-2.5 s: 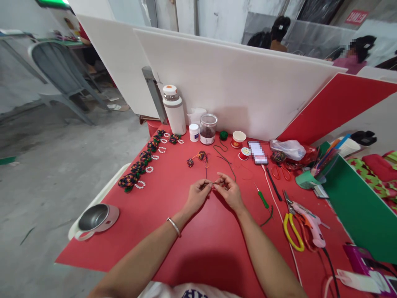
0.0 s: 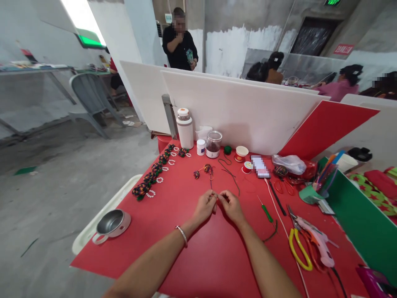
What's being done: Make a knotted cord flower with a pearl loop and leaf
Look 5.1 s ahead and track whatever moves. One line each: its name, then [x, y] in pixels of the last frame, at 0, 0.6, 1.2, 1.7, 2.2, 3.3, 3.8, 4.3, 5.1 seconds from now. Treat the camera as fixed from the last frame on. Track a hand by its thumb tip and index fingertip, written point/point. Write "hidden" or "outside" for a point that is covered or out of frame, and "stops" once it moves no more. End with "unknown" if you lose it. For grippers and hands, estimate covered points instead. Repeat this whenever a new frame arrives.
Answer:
right hand: [218, 195]/[219, 199] [220, 198]/[221, 191] stops

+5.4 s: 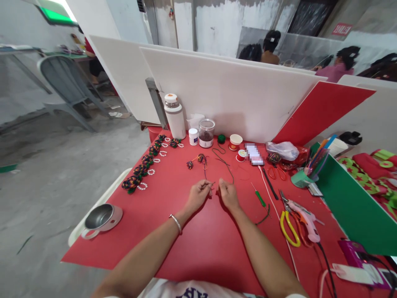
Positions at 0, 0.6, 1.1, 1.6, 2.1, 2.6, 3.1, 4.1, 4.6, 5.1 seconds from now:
right hand: [219, 179]/[217, 191] [217, 182]/[216, 188] [216, 184]/[214, 184] [215, 186]/[217, 179] [215, 186]/[216, 179] [215, 185]/[214, 179] [214, 186]/[214, 179] [214, 188]/[213, 182] [214, 185]/[213, 186] [216, 183]/[214, 186]

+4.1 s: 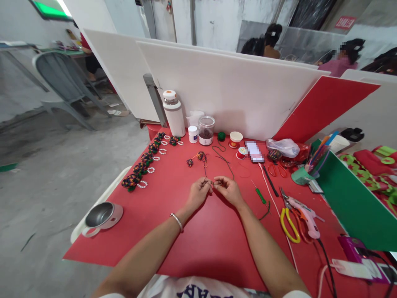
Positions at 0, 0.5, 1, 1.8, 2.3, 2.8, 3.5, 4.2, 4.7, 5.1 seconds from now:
right hand: [214, 185]/[214, 180] [214, 183]/[213, 184] [216, 180]/[215, 183] [215, 181]/[215, 184] [215, 182]/[213, 184] [217, 179]/[215, 183] [223, 175]/[221, 174] [217, 179]/[218, 181] [229, 174]/[227, 173] [213, 185]/[212, 182]

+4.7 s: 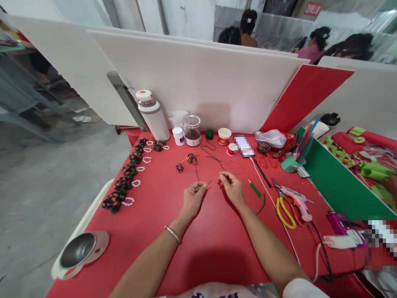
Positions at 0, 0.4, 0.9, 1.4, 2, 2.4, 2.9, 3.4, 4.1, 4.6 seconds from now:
dark knotted cord with red thread: [197, 175] [198, 177] [198, 178] [197, 182] [197, 182] [192, 179] [202, 182] [203, 177] [207, 177] [207, 177]
left hand: [209, 184]/[207, 187] [211, 189]/[212, 189] [212, 191]/[213, 192] [213, 192]/[213, 196] [211, 195]/[214, 196] [208, 194]/[210, 198] [225, 230]/[224, 236] [214, 202]/[216, 208] [203, 190]/[205, 194] [205, 194]/[207, 197]
right hand: [222, 175]/[220, 174] [207, 189]/[206, 186] [213, 186]/[216, 196] [238, 173]/[235, 176] [211, 196]/[208, 182] [247, 170]/[246, 170] [211, 166]/[208, 177] [214, 174]/[211, 173] [215, 192]/[210, 185] [205, 199]/[200, 183]

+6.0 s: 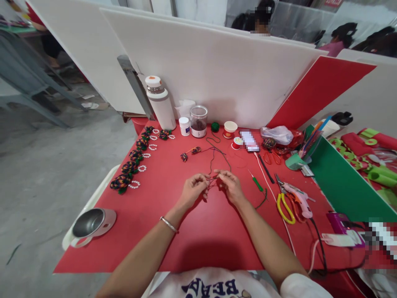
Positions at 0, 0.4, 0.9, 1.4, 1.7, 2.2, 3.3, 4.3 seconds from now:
right hand: [219, 175]/[219, 178] [216, 179]/[216, 183] [207, 188]/[205, 183] [205, 188]/[203, 183] [205, 186]/[204, 191] [207, 186]/[206, 190] [215, 181]/[214, 169] [211, 178]/[210, 180]

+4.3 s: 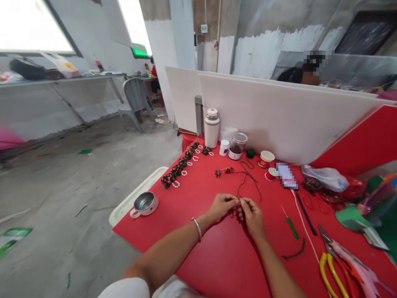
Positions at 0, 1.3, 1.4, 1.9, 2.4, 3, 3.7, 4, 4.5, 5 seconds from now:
dark knotted cord with red thread: [239, 187] [241, 192] [241, 191] [242, 191] [243, 191] [243, 192] [242, 187] [243, 183] [247, 179] [246, 180]
green-handled needle tool: [292, 228] [292, 228] [292, 228] [292, 228] [292, 228] [281, 218] [263, 203] [260, 198] [263, 190] [259, 190]
left hand: [241, 201]/[240, 205] [240, 201]/[237, 203] [240, 202]/[237, 204] [242, 204]/[238, 207] [242, 204]/[239, 206] [242, 204]/[239, 207] [240, 198]/[237, 202] [242, 190]/[239, 194] [246, 187]/[245, 190] [246, 190]/[247, 192]
right hand: [242, 200]/[239, 202] [280, 205]/[277, 203] [278, 206]/[276, 203] [277, 207]/[274, 202] [300, 209]/[304, 211] [286, 218]/[293, 223] [276, 193]/[259, 198] [271, 191]/[253, 195] [259, 184]/[250, 186] [257, 185]/[247, 183]

